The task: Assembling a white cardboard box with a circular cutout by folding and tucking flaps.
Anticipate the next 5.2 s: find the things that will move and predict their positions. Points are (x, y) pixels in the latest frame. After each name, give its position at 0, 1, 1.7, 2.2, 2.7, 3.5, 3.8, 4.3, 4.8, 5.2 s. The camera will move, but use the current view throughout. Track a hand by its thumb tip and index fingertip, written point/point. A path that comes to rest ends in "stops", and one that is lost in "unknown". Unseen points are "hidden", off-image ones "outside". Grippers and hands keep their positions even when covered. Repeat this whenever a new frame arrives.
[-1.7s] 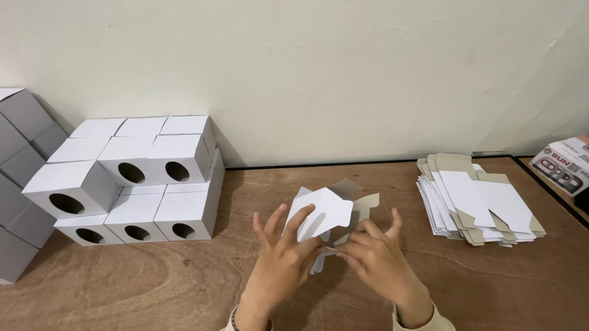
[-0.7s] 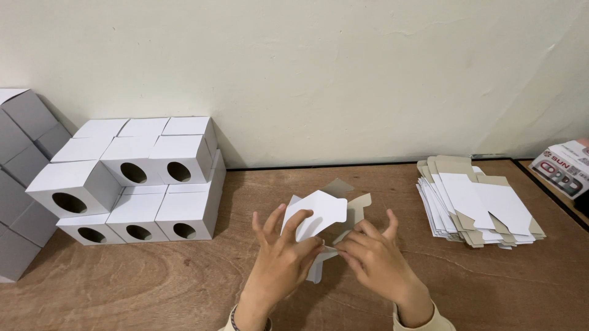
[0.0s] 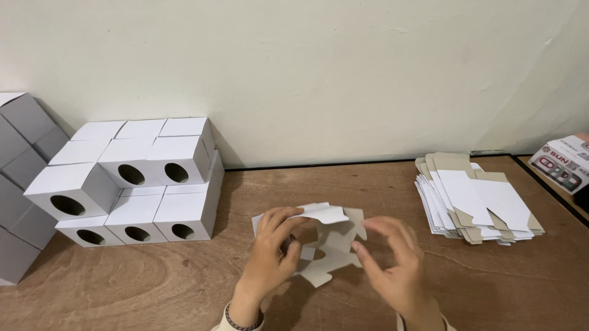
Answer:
white cardboard box with circular cutout: (318, 243) (323, 262) (321, 266) (335, 272) (329, 269) (322, 262) (319, 262) (322, 260) (322, 252) (327, 247)
left hand: (292, 240)/(308, 223) (308, 257)/(320, 248) (312, 257)/(326, 246) (320, 253)/(322, 253) (307, 249)/(312, 265) (312, 267)/(315, 261) (304, 264)/(304, 270) (312, 257)/(305, 272) (298, 248)/(302, 266) (301, 242)/(305, 259)
right hand: (355, 248)/(364, 225) (341, 235)/(341, 220) (336, 244)/(333, 238) (349, 248)/(343, 250) (339, 244)/(337, 255) (343, 247)/(341, 260) (339, 245)/(330, 248) (349, 241)/(340, 245) (351, 234)/(346, 240) (363, 226)/(368, 243)

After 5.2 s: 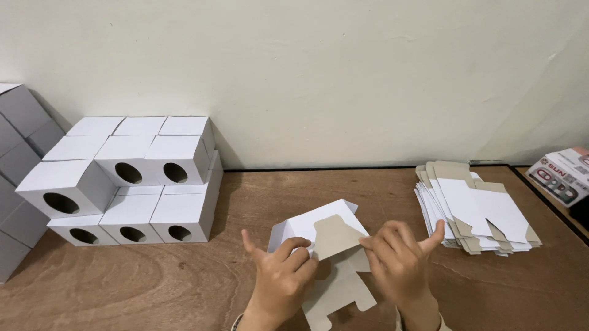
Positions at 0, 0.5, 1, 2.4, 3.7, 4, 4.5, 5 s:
white cardboard box with circular cutout: (329, 257) (328, 254) (325, 246) (314, 264) (325, 268) (326, 268) (330, 262) (331, 257)
left hand: (304, 252)/(308, 269) (306, 245)/(303, 267) (306, 258)/(318, 239) (308, 253)/(316, 228) (320, 251)/(323, 268) (322, 251)/(325, 271) (317, 252)/(328, 264) (313, 250)/(317, 273)
right hand: (366, 236)/(371, 254) (349, 237)/(355, 247) (346, 245)/(347, 251) (347, 264)/(348, 254) (349, 258)/(340, 254) (343, 254)/(338, 265) (353, 249)/(346, 259) (353, 245)/(353, 255)

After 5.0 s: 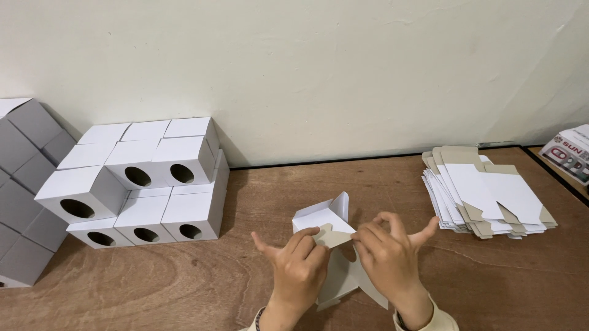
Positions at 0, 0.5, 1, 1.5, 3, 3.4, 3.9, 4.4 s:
white cardboard box with circular cutout: (335, 248) (332, 243) (329, 236) (325, 227) (338, 267) (341, 272) (333, 275) (335, 279)
left hand: (317, 242)/(322, 264) (319, 245)/(332, 255) (318, 242)/(328, 249) (314, 243)/(321, 247) (325, 264)/(334, 246) (331, 262)/(331, 241) (310, 264)/(323, 260) (310, 266)/(318, 269)
right hand: (356, 235)/(357, 245) (358, 232)/(353, 242) (354, 231)/(353, 240) (363, 236)/(369, 235) (350, 241)/(338, 220) (349, 242)/(344, 236) (340, 247)/(338, 248) (336, 254)/(340, 263)

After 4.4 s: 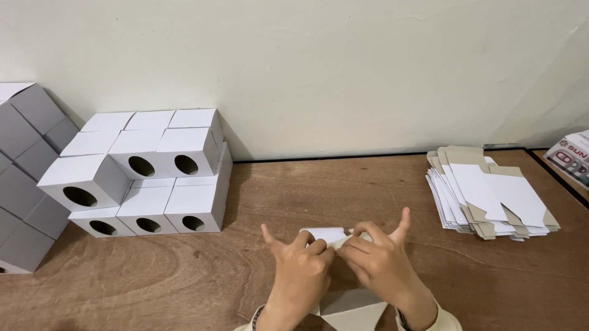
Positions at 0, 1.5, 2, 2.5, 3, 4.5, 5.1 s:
white cardboard box with circular cutout: (341, 274) (337, 237) (359, 222) (355, 222) (310, 225) (312, 227) (319, 233)
left hand: (315, 260)/(323, 263) (313, 239)/(306, 266) (345, 260)/(331, 268) (329, 260)/(322, 208) (281, 240)/(274, 204) (290, 243)/(275, 210) (301, 250)/(282, 220)
right hand: (342, 249)/(346, 258) (364, 237)/(364, 236) (394, 241)/(417, 206) (372, 253)/(386, 242) (347, 282)/(378, 251) (343, 265)/(356, 218) (330, 288)/(353, 217)

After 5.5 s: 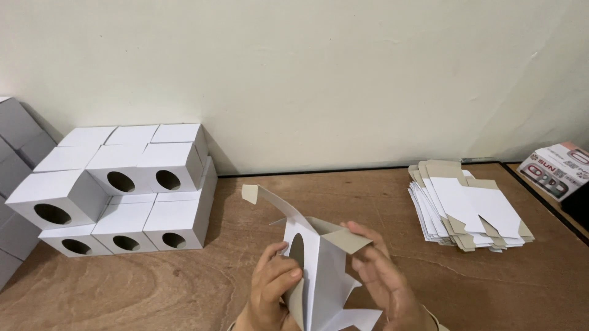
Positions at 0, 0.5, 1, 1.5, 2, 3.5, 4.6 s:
white cardboard box with circular cutout: (320, 271) (328, 290) (320, 285) (305, 244) (343, 300) (330, 317) (331, 316)
left hand: (302, 302)/(297, 274) (283, 285)/(236, 227) (272, 266)/(256, 241) (314, 278)/(298, 258) (311, 298)/(290, 255) (298, 291)/(316, 293) (305, 297)/(318, 291)
right hand: outside/(349, 237) outside/(355, 250) (394, 285)/(334, 228) (352, 308)/(359, 246) (376, 288)/(365, 249) (368, 293)/(346, 290) (369, 280)/(345, 282)

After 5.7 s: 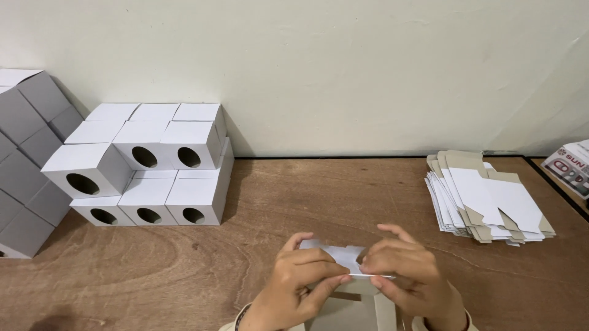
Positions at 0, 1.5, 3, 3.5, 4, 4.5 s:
white cardboard box with circular cutout: (350, 292) (363, 218) (355, 282) (351, 268) (360, 279) (351, 285)
left hand: (346, 278)/(347, 281) (377, 272)/(369, 282) (313, 250)/(321, 234) (321, 253)/(326, 237) (341, 267)/(348, 253) (355, 287)/(355, 260)
right hand: (372, 277)/(363, 273) (389, 251)/(397, 212) (395, 249)/(378, 239) (384, 248)/(388, 218) (395, 254)/(390, 261) (375, 275)/(366, 245)

